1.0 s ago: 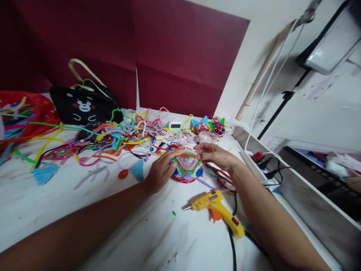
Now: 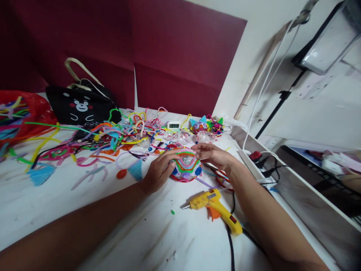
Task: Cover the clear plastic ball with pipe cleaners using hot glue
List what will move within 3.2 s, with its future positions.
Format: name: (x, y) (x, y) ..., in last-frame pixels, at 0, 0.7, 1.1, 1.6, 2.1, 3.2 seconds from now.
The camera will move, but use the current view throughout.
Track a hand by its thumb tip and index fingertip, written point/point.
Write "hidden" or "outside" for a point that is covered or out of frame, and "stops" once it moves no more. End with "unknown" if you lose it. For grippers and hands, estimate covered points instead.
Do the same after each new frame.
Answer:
left hand: (175, 163)/(181, 159) (175, 164)/(181, 159) (176, 164)/(181, 159) (175, 163)/(181, 159) (176, 165)/(181, 159) (170, 160)/(173, 152)
right hand: (198, 160)/(195, 150) (197, 158)/(192, 151) (197, 157)/(192, 151) (198, 154)/(194, 149) (206, 151)/(204, 148) (209, 153)/(204, 152)

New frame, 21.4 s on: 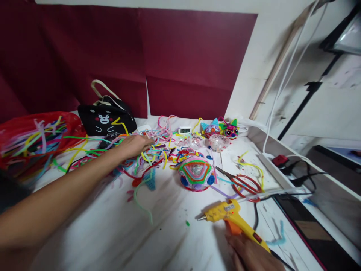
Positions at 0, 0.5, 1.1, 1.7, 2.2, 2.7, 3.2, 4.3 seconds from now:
short yellow pipe cleaner: (147, 159) (147, 159) (159, 153) (176, 146) (205, 163) (199, 156) (203, 161) (202, 159)
tangled bunch of colorful pipe cleaners: hidden (133, 148) (123, 151) stops

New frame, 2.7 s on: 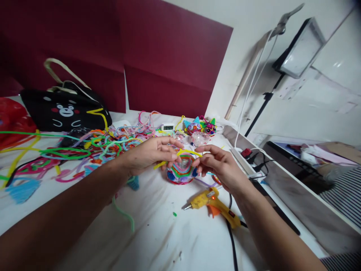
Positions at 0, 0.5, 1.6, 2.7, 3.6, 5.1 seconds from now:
short yellow pipe cleaner: (183, 153) (186, 157) (186, 155) (187, 155) (193, 154) (188, 134)
left hand: (180, 158)/(183, 149) (180, 163)/(173, 171) (181, 161)/(187, 157) (174, 155)/(175, 160) (175, 152)/(175, 155) (184, 137)/(180, 141)
right hand: (200, 159)/(195, 153) (198, 155)/(197, 162) (194, 157)/(193, 163) (198, 163)/(195, 158) (201, 163)/(193, 157) (196, 138)/(199, 144)

